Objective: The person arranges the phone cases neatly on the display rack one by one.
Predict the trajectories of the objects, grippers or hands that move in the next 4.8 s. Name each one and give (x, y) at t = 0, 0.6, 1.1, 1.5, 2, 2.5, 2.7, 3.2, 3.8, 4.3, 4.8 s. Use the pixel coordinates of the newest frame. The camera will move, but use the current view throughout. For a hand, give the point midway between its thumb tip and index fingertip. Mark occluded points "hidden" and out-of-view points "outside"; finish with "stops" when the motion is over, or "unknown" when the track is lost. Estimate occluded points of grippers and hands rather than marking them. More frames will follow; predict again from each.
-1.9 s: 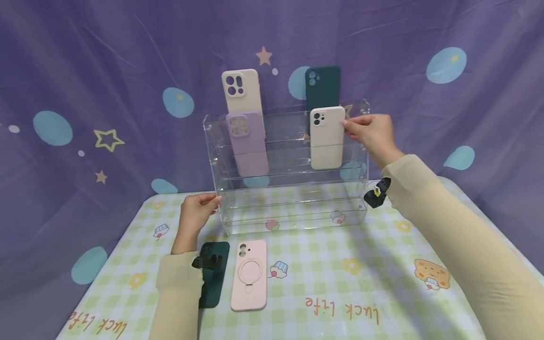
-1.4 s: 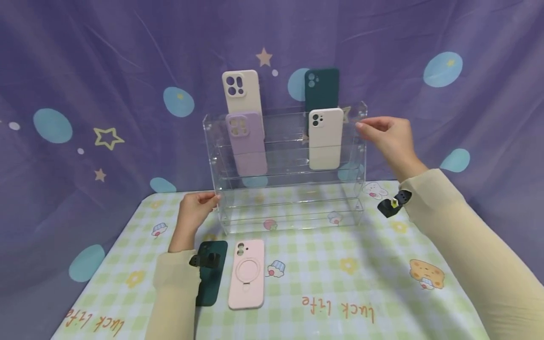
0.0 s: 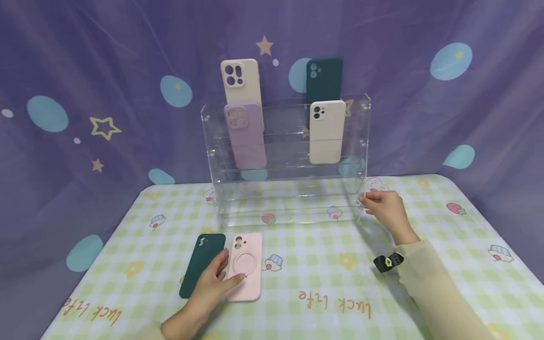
pink phone case with ring stand: (245, 266) (246, 265) (247, 265) (245, 268) (244, 269) (247, 269) (257, 259) (288, 203) (305, 144) (317, 139) (325, 152)
left hand: (230, 261) (239, 271) (241, 271) (233, 263) (225, 261) (232, 257) (239, 246) (266, 196) (285, 143) (296, 137) (305, 150)

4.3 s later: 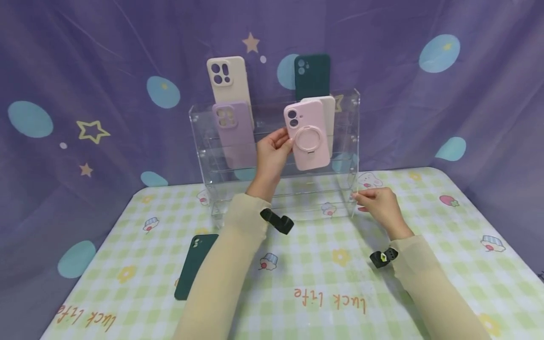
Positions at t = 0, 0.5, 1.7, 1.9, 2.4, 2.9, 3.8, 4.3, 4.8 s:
pink phone case with ring stand: (308, 136) (316, 149) (318, 163) stops
left hand: (286, 135) (296, 147) (297, 163) (295, 164) (291, 165) (264, 164) (185, 230) (181, 253) (190, 260)

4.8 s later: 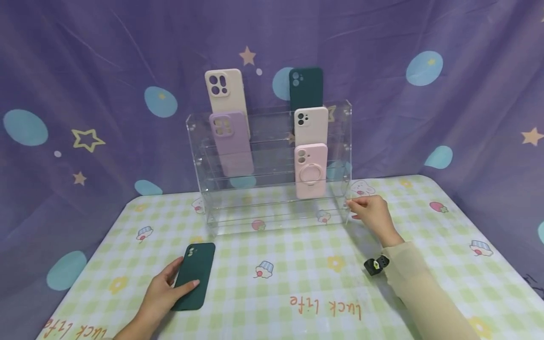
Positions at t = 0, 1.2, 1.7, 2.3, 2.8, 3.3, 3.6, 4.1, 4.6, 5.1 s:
dark green phone case: (193, 275) (200, 271) (199, 274) (201, 270) (204, 267) (209, 272) (216, 247) (212, 187) (224, 155) (236, 160)
left hand: (185, 268) (187, 268) (188, 280) (191, 277) (191, 267) (192, 265) (195, 245) (191, 192) (204, 163) (215, 166)

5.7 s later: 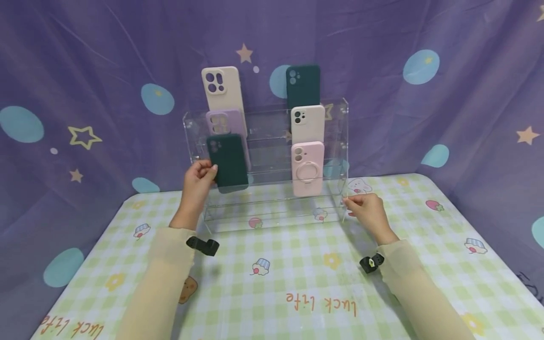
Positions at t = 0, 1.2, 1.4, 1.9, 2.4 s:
dark green phone case: (229, 161) (233, 174) (233, 174) (240, 175) (239, 176)
left hand: (209, 166) (213, 174) (213, 174) (218, 179) (219, 172)

